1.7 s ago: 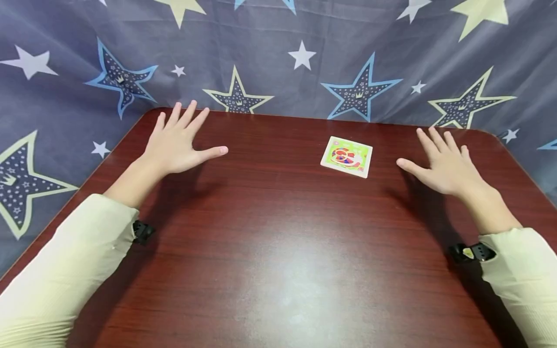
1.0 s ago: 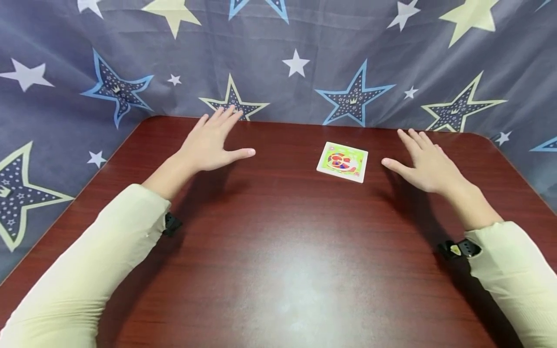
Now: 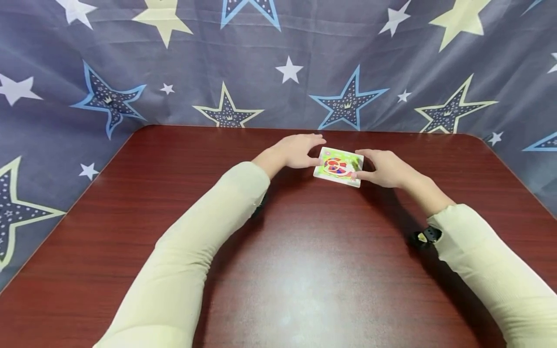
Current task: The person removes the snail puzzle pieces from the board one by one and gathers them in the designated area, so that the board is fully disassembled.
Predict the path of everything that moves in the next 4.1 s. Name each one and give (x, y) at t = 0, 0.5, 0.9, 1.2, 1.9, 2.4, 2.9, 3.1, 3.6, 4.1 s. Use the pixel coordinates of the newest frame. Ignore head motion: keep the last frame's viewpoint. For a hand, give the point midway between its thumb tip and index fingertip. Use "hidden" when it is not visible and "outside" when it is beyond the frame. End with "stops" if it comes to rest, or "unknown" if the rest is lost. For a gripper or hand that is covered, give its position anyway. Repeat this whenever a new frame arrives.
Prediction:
white square snail puzzle board: (339, 167) (339, 167) (337, 169) (329, 173) (307, 192) (302, 213) (300, 224) (298, 226) (303, 227) (303, 227)
left hand: (319, 152) (326, 165) (321, 169) (314, 173) (292, 194) (282, 218) (280, 229) (279, 231) (281, 235) (283, 234)
right hand: (349, 164) (344, 169) (342, 173) (336, 178) (315, 197) (312, 218) (311, 230) (310, 232) (313, 234) (315, 234)

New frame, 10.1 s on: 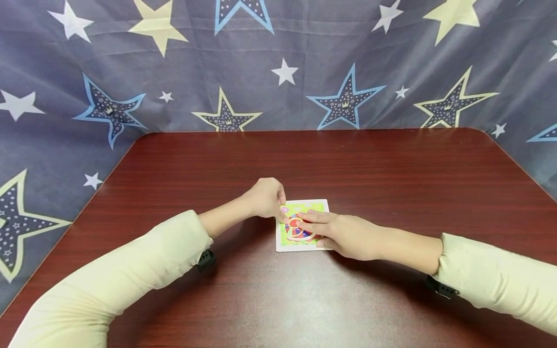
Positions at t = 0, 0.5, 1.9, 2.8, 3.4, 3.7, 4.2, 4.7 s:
green corner puzzle piece with pink spot: (285, 210) (287, 209) (286, 206) (239, 195) (217, 191) stops
left hand: (280, 213) (282, 213) (282, 203) (234, 190) (213, 187) stops

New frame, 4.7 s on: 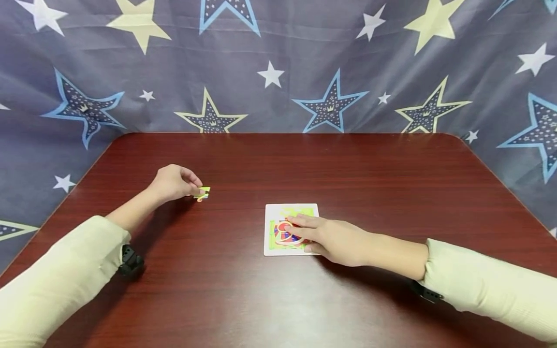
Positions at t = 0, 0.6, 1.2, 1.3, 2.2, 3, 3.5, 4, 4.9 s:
left hand: (198, 190) (198, 189) (215, 187) (225, 190) (280, 215) (281, 214) (281, 210) (284, 210) (280, 207)

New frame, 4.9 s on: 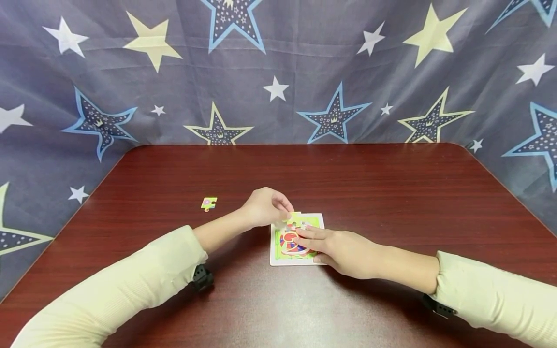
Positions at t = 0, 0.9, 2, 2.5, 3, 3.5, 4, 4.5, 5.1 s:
green edge puzzle piece with two tabs: (295, 218) (259, 213) (236, 205) stops
left hand: (285, 215) (252, 210) (227, 203) (225, 203) (226, 200) (255, 201) (288, 216) (301, 225) (304, 228)

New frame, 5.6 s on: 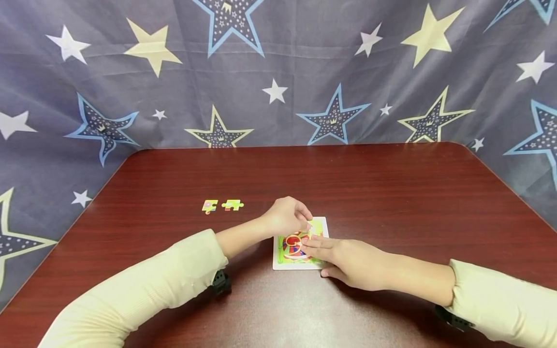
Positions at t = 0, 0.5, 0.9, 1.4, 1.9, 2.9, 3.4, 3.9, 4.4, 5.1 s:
yellow-green corner puzzle piece: (316, 227) (316, 226) (316, 226) (317, 226) (304, 221) (252, 211) (254, 210) (256, 206) stops
left hand: (305, 225) (305, 221) (307, 221) (308, 220) (295, 216) (243, 203) (251, 207) (254, 203) (264, 209) (283, 237)

